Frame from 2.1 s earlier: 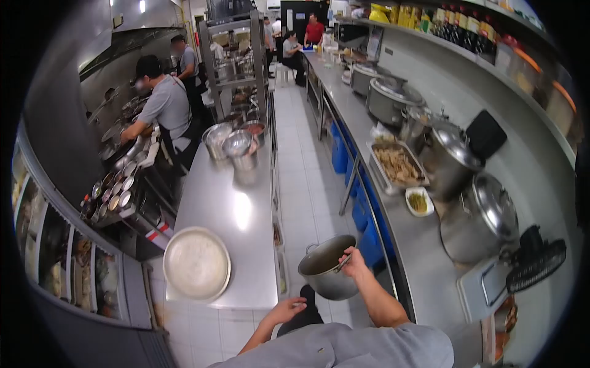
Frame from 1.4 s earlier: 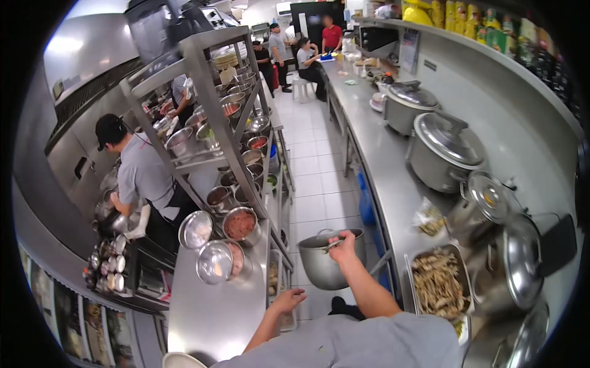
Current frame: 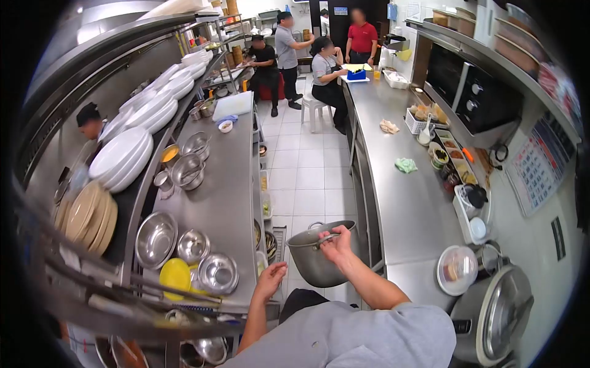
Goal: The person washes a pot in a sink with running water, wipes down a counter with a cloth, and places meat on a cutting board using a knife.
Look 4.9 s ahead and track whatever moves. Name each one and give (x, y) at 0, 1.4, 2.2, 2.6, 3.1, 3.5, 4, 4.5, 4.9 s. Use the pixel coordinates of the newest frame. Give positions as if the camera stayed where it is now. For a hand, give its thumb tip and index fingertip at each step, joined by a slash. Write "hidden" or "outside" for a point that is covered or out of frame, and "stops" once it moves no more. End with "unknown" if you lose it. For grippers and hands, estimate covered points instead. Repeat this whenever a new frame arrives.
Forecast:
large metal stock pot: (321, 253) (300, 81) (276, 71) (259, 71) (243, 83) (245, 93) stops
left hand: (286, 271)/(288, 267) (277, 144)/(276, 148) (268, 81)/(274, 87) (261, 82)/(264, 84) (249, 82)/(248, 85) (252, 81)/(252, 85) stops
right hand: (334, 228)/(328, 231) (308, 74)/(305, 76) (277, 62)/(275, 63) (263, 61)/(262, 63) (252, 73)/(253, 74) (235, 91)/(235, 91) (227, 98)/(225, 98) (236, 95)/(233, 96) (240, 95)/(239, 96)

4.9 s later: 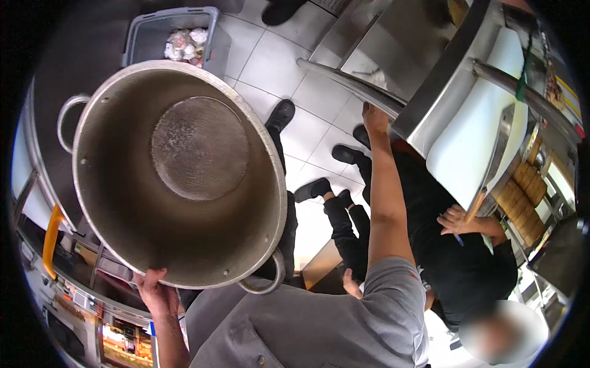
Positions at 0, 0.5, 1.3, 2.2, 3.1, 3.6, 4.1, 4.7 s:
large metal stock pot: (180, 175) (140, 252) (306, 303) (387, 263) outside hidden hidden hidden
white paper tissue: (371, 83) (202, 75) hidden hidden hidden hidden hidden hidden
left hand: (160, 274)/(145, 250) (143, 301)/(129, 276) (233, 285)/(226, 256) (333, 268)/(329, 240) (193, 361)/(141, 331) unknown
right hand: (368, 99)/(367, 90) (233, 100)/(238, 82) (338, 272)/(343, 267) (399, 234)/(398, 236) (373, 287)/(359, 239) unknown

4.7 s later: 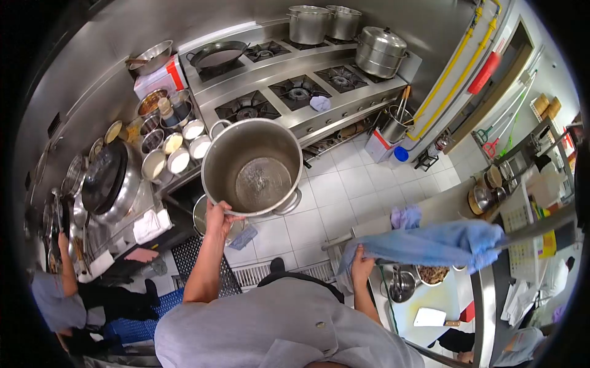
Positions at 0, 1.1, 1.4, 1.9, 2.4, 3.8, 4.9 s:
large metal stock pot: (252, 167) (274, 75) hidden hidden hidden hidden hidden
long blue towel: (424, 247) (413, 266) (413, 237) (415, 241) (405, 259) (401, 257) (378, 286)
left hand: (228, 207)/(222, 190) (296, 105)/(300, 109) (358, 177)/(361, 177) (372, 197)/(369, 214) (343, 283)/(344, 280) (348, 304)/(352, 299) outside
right hand: (360, 247)/(362, 247) (353, 207)/(360, 208) (342, 183)/(349, 184) (353, 230)/(359, 226) (332, 291)/(339, 291) (274, 312)/(271, 310) (436, 364)/(425, 354)

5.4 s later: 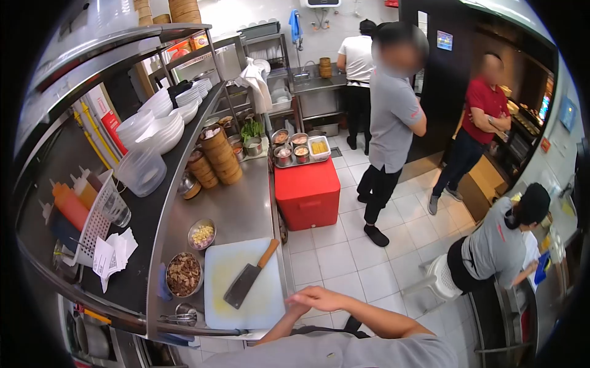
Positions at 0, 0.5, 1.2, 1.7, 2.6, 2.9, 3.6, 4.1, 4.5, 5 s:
small purple-blue cloth: (163, 281) (163, 281) (163, 281) (163, 281) hidden hidden hidden (200, 186) (220, 204) (233, 205)
left hand: (317, 294)/(319, 289) (305, 232)/(302, 231) (271, 194)/(263, 194) (274, 195)/(261, 193) (182, 290)/(180, 291) (181, 283)/(178, 285) (149, 245)/(145, 245) (192, 173)/(190, 171) (209, 182)/(206, 187) (234, 185)/(227, 190)
right hand: (296, 299)/(288, 300) (343, 237)/(339, 239) (320, 193)/(319, 195) (344, 205)/(346, 206) (288, 188)/(288, 189) (310, 191)/(313, 193) (315, 186)/(318, 188) (343, 173)/(346, 176) (357, 180)/(359, 184) (336, 164)/(339, 167)

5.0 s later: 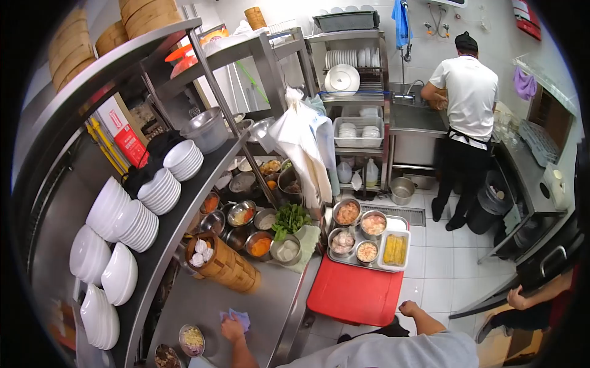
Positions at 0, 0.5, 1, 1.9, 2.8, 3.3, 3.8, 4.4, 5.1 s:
left hand: (234, 315)/(224, 316) (249, 306)/(232, 310) (377, 343)/(371, 353) outside outside unknown
right hand: (398, 308)/(401, 308) (414, 282)/(415, 285) (431, 253)/(432, 254) (369, 351)/(363, 348) outside outside unknown

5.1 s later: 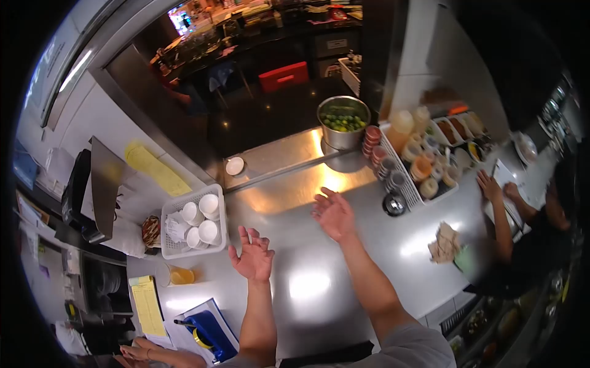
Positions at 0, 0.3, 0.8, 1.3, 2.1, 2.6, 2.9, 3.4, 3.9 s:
left hand: (232, 247)/(243, 226) (242, 200)/(254, 183) (254, 189)/(267, 175) (259, 185)/(273, 173) (263, 177)/(277, 166) (260, 190)/(278, 177) (264, 195)/(286, 184) (268, 191)/(289, 181) (273, 175)/(292, 166)
right hand: (341, 195)/(324, 191) (294, 160)/(280, 156) (303, 153)/(292, 147) (300, 157)/(289, 153) (291, 166)/(276, 165) (283, 168)/(274, 170) (286, 162)/(277, 165) (283, 167)/(278, 168) (279, 179)/(275, 175)

